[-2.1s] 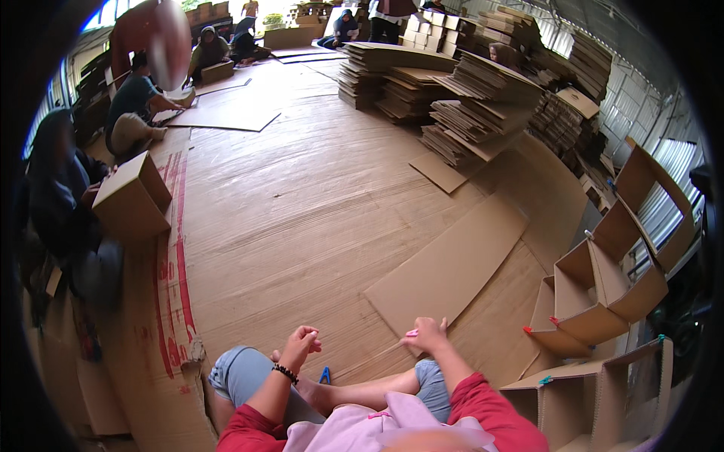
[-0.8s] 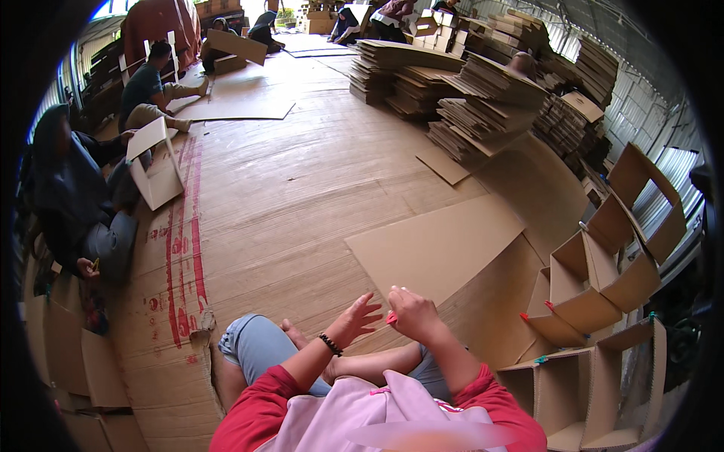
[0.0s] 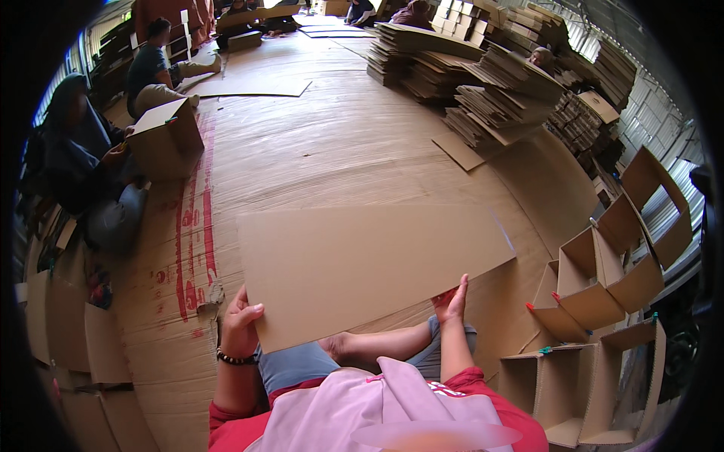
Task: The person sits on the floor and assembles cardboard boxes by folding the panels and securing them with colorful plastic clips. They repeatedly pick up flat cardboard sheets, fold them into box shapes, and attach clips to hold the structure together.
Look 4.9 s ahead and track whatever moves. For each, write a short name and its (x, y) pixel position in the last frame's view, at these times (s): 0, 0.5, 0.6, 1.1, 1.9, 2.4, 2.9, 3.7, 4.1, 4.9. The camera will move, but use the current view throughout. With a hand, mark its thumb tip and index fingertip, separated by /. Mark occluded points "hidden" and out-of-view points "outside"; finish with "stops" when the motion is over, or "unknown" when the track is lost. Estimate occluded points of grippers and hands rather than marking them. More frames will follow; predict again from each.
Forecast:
creased cardboard box sheet: (373, 266) (371, 254) (371, 254) (378, 238) (368, 232) (367, 246) (370, 255) stops
red plastic clip: (437, 299) (453, 293) (453, 295) hidden hidden hidden (407, 307) hidden hidden hidden
left hand: (261, 306)/(267, 276) (266, 300)/(255, 280) (266, 299)/(254, 280) (214, 280)/(227, 264) (334, 276)/(329, 269) (327, 276)/(331, 278) (337, 281)/(340, 285) stops
right hand: (463, 275)/(449, 275) (468, 267)/(459, 265) (469, 266)/(460, 264) (458, 259)/(457, 256) (411, 261)/(414, 256) (415, 277)/(411, 281) (424, 283)/(408, 289) (369, 333)/(369, 327) stops

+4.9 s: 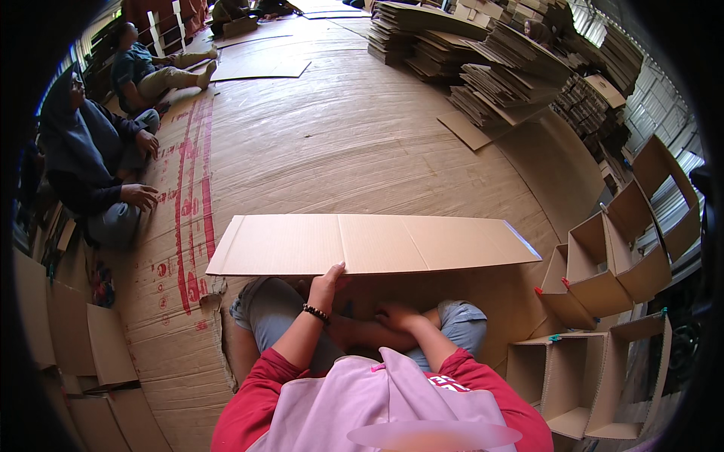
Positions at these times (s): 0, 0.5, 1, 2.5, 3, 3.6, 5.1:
creased cardboard box sheet: (377, 243) (376, 243) (371, 240) (388, 223) (385, 214) (381, 229) (387, 238)
left hand: (341, 264)/(345, 271) (342, 264)/(346, 271) (340, 265)/(346, 268) (351, 268)/(347, 269) (340, 263)/(339, 265) (329, 263)/(327, 259) (325, 269)/(323, 263)
right hand: (377, 318)/(377, 311) (378, 318)/(379, 311) (410, 282)/(404, 286) (433, 265)/(445, 257) (465, 263)/(471, 252) (529, 265)/(536, 255) (529, 272)/(539, 264)

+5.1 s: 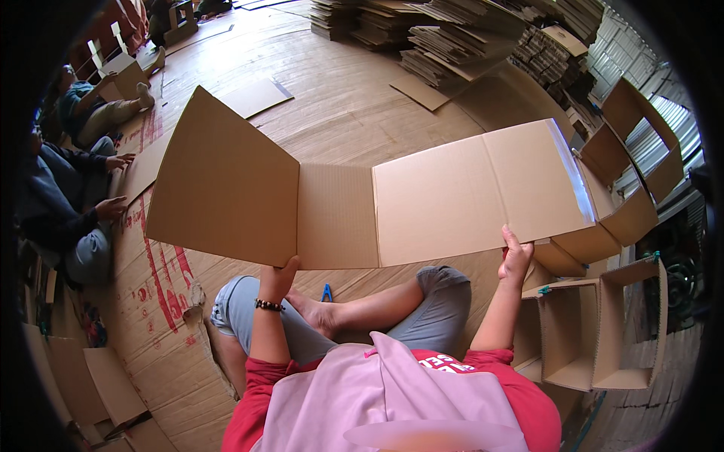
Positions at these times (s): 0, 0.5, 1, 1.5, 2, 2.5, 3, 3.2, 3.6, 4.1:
creased cardboard box sheet: (351, 215) (379, 213) (374, 180) (374, 176) (375, 178) (394, 156) (397, 154) (398, 155) (396, 154) (387, 156)
red plastic clip: (505, 253) hidden hidden hidden hidden (450, 281) (454, 262) (450, 260) (431, 259) (425, 246)
left hand: (296, 258)/(292, 253) (296, 249)/(293, 244) (361, 247)/(348, 205) (365, 250)/(353, 211) (367, 249)/(371, 208) (411, 219)/(411, 183) (406, 221)/(409, 187) (402, 221)/(406, 187) (408, 226)/(406, 188) (404, 221)/(409, 186)
right hand: (507, 227)/(516, 218) (498, 218)/(506, 211) (420, 212)/(400, 182) (412, 220)/(371, 208) (416, 223)/(387, 206) (447, 285)/(448, 270) (451, 267)/(450, 257) (448, 265)/(446, 252) (429, 268)/(428, 251) (426, 252)/(434, 248)

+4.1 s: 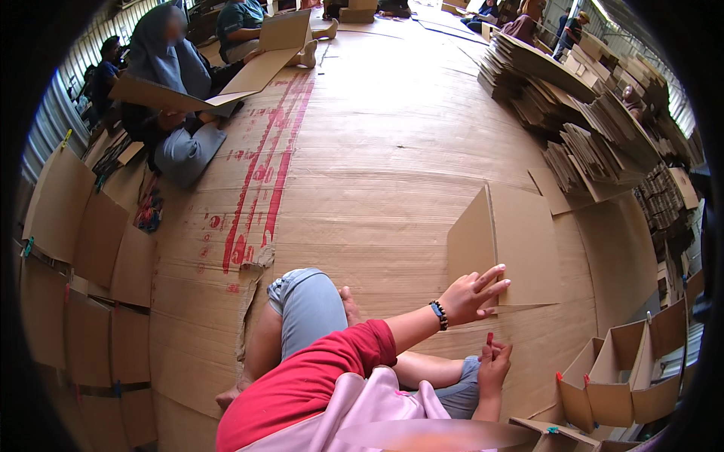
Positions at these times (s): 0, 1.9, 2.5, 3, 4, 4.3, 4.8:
creased cardboard box sheet: (503, 243) (498, 278) (499, 283) (495, 289) (485, 291) stops
red plastic clip: (490, 340) (489, 358) stops
blue plastic clip: hidden hidden (391, 330) (435, 379) (487, 211) (486, 221) (477, 221)
left hand: (485, 308)/(508, 281) (477, 342)/(499, 320) (471, 353)/(494, 330) (467, 277)/(450, 234) (491, 234)/(484, 235) (495, 235)/(488, 235) (483, 235)/(481, 230)
right hand: (486, 344)/(494, 343) (379, 336)/(379, 317) (386, 336)/(389, 325) (428, 382)/(432, 377) (488, 193)/(492, 194) (482, 202)/(486, 202) (491, 213)/(497, 205)

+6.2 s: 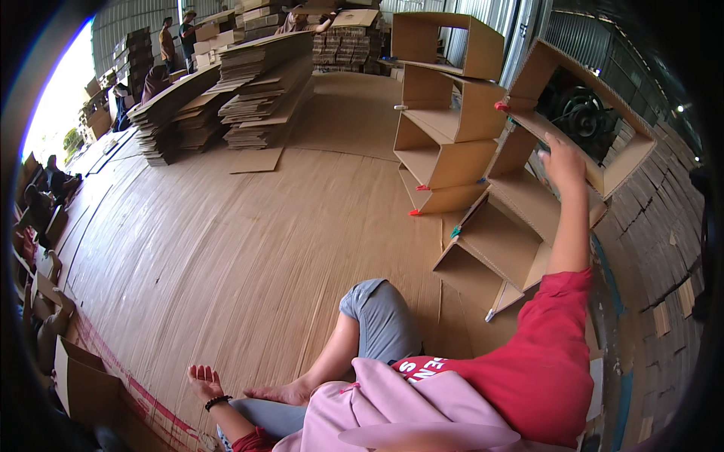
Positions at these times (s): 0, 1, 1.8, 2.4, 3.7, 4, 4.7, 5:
creased cardboard box sheet: (577, 116) (500, 169) stops
creased cardboard box sheet: hidden (282, 283) (266, 281) (230, 324) (225, 301) (232, 289) (239, 309) (253, 297)
left hand: (186, 367)/(192, 365) (269, 358)/(254, 364) (247, 336)/(222, 333) (198, 432)/(190, 419) (242, 347)/(234, 345) (242, 351)/(235, 349) (223, 378)/(208, 376) (200, 385)/(193, 382)
right hand: (550, 150)/(553, 138) (363, 272)/(362, 271) (353, 263)/(356, 264) (301, 241)/(303, 235) (286, 280)/(283, 265) (294, 276)/(295, 262) (351, 224)/(356, 204) (349, 218)/(347, 206)

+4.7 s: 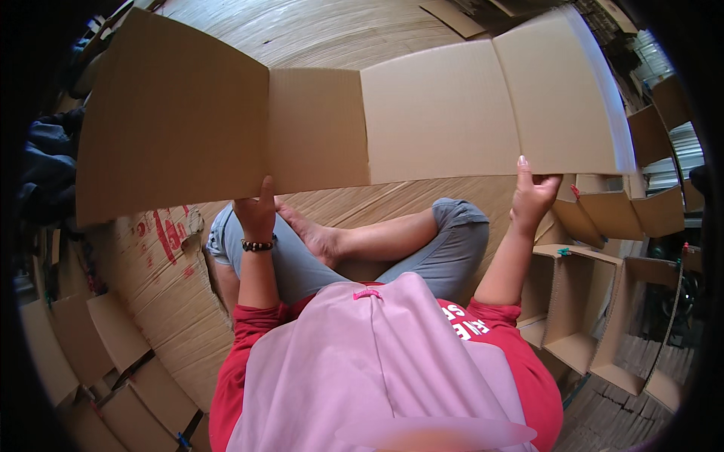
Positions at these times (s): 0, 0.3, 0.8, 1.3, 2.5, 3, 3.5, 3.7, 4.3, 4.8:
creased cardboard box sheet: (351, 124) (380, 127) (383, 100) (400, 101) (416, 81) (412, 80) (408, 76) (408, 75) (434, 80) (431, 73)
red plastic clip: (575, 191) (575, 191) (575, 191) (575, 191) (575, 191) (575, 191) (575, 191) (558, 189) (489, 182) (476, 182)
left hand: (266, 176)/(252, 164) (236, 170)/(230, 162) (370, 160)/(343, 117) (389, 156)/(365, 110) (373, 129)/(391, 91) (363, 127)/(379, 91) (357, 131)/(368, 95) (358, 131)/(369, 94) (413, 142)/(423, 107) (429, 143)/(433, 105)
right hand: (524, 157)/(544, 150) (529, 152)/(539, 142) (446, 127)/(422, 104) (438, 137)/(408, 127) (366, 225)/(372, 219) (516, 252)/(519, 249) (529, 212)/(534, 202) (565, 192)/(565, 189) (493, 187)/(493, 177) (476, 195)/(479, 187)

